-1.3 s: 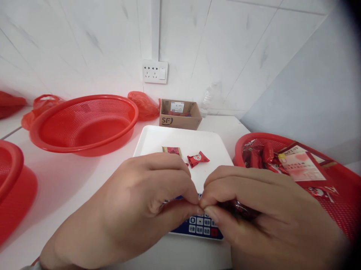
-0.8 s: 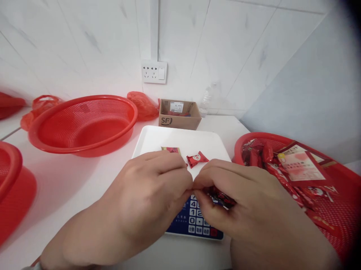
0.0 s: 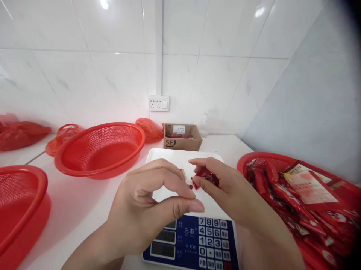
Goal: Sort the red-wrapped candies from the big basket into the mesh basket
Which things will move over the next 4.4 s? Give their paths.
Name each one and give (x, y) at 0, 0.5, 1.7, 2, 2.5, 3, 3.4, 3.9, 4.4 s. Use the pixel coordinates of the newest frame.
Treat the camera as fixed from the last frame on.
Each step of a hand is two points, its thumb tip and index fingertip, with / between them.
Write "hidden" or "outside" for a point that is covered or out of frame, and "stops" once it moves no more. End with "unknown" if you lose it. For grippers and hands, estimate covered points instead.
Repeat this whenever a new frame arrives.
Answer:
red candy with black round label: (206, 178) (209, 177) (209, 181) (198, 179) (201, 195) (200, 170) (209, 180) (211, 173) (215, 181)
left hand: (204, 203)/(197, 207) (198, 197)/(193, 199) (206, 180)/(197, 165) (203, 178)/(197, 142) (202, 188)/(192, 137) (195, 165)/(192, 140) (197, 174)/(194, 140) (208, 180)/(199, 164) (215, 188)/(202, 166)
right hand: (196, 174)/(186, 163) (197, 174)/(190, 157) (201, 191)/(226, 137) (192, 188)/(209, 146) (204, 197)/(190, 172) (216, 172)/(209, 156) (217, 194)/(201, 161) (204, 187)/(201, 159) (199, 194)/(201, 162)

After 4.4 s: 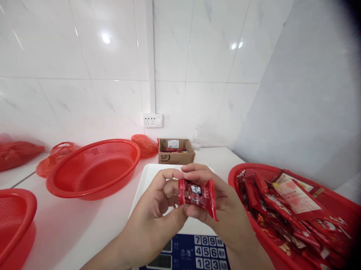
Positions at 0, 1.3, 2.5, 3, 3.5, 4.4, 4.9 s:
red candy with black round label: (197, 195) (190, 198) (191, 194) (190, 192) (191, 198) (197, 204) (196, 200)
left hand: (196, 201)/(188, 181) (185, 187)/(180, 172) (190, 195)/(179, 171) (191, 200)/(183, 177) (191, 199)/(188, 184) (197, 209)/(194, 186) (196, 203)/(191, 180)
right hand: (184, 208)/(185, 178) (178, 217)/(179, 183) (198, 201)/(182, 176) (202, 182)/(195, 184) (203, 186)/(195, 191) (205, 196)/(197, 199) (207, 191)/(199, 194)

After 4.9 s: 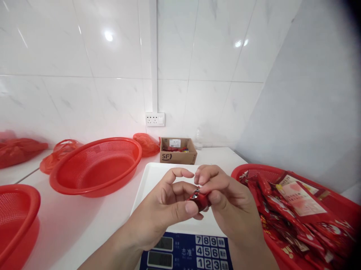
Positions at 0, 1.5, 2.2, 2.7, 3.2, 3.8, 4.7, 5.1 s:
red candy with black round label: (200, 200) (198, 201) (198, 201) (198, 201) (198, 198) (199, 198) (193, 196) (195, 199)
left hand: (200, 203)/(195, 180) (189, 211)/(182, 180) (188, 212)/(181, 179) (184, 212)/(180, 180) (187, 209)/(182, 177) (185, 209)/(182, 177) (183, 208)/(182, 175) (182, 208)/(184, 177)
right hand: (211, 191)/(203, 195) (198, 208)/(215, 177) (202, 207)/(218, 173) (200, 206)/(218, 176) (202, 205)/(218, 176) (200, 206)/(220, 174) (197, 202)/(206, 172) (199, 204)/(209, 174)

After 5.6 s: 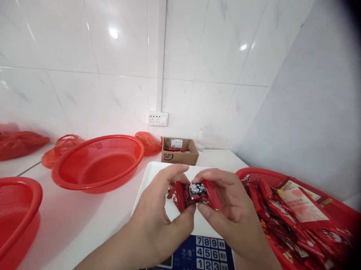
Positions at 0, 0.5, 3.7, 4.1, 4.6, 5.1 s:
red candy with black round label: (197, 194) (173, 177) (171, 197) (171, 197) hidden hidden
shiny red candy with gold lettering: hidden hidden (288, 235) (230, 214) (197, 197) (205, 203)
left hand: (183, 201)/(189, 170) (170, 180)/(172, 177) (179, 234)/(193, 249) (212, 219)/(207, 197) (193, 189)/(182, 177) (197, 194)/(195, 179)
right hand: (195, 199)/(201, 178) (221, 170)/(221, 162) (271, 230)/(267, 222) (209, 218)/(216, 182) (196, 222)/(183, 174) (216, 212)/(199, 196)

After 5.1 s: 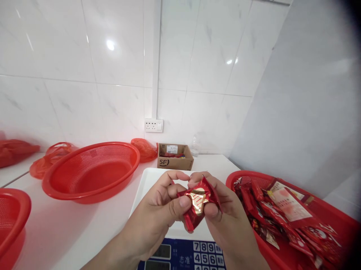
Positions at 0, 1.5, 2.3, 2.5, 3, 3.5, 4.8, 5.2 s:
shiny red candy with gold lettering: (199, 202) (204, 203) (181, 185) (181, 187) (188, 200) (189, 207) (211, 207) (211, 212)
left hand: (191, 193)/(190, 181) (197, 202)/(202, 190) (185, 191)/(191, 186) (188, 193)/(192, 178) (197, 210)/(193, 187) (202, 225)/(199, 189) (193, 205)/(202, 188) (201, 214)/(210, 191)
right hand: (208, 207)/(193, 195) (190, 207)/(191, 191) (187, 205)/(190, 176) (181, 205)/(186, 174) (194, 203)/(190, 184) (202, 203)/(195, 190) (193, 224)/(197, 188) (191, 223)/(197, 193)

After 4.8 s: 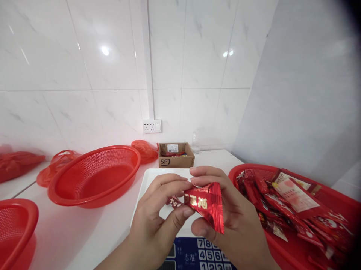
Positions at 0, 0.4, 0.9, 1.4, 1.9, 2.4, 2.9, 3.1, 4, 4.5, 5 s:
shiny red candy with gold lettering: (204, 204) (204, 209) (203, 213) (205, 215) (205, 217) (204, 217) (199, 209) (190, 198) (191, 202) (181, 194) (183, 200)
left hand: (188, 203)/(195, 185) (196, 211)/(203, 188) (186, 212)/(202, 188) (196, 220)/(201, 200) (189, 218)/(197, 208) (188, 221)/(198, 208) (184, 215)/(197, 205) (175, 200)/(185, 190) (177, 196)/(188, 188) (173, 203)/(173, 169) (181, 203)/(181, 190)
right hand: (186, 222)/(189, 186) (184, 221)/(189, 191) (185, 231)/(185, 194) (195, 254)/(189, 201) (195, 261)/(187, 201) (199, 261)/(188, 206) (203, 244)/(187, 198) (202, 232)/(189, 178) (198, 197)/(201, 211) (199, 197)/(194, 200) (181, 212)/(186, 181)

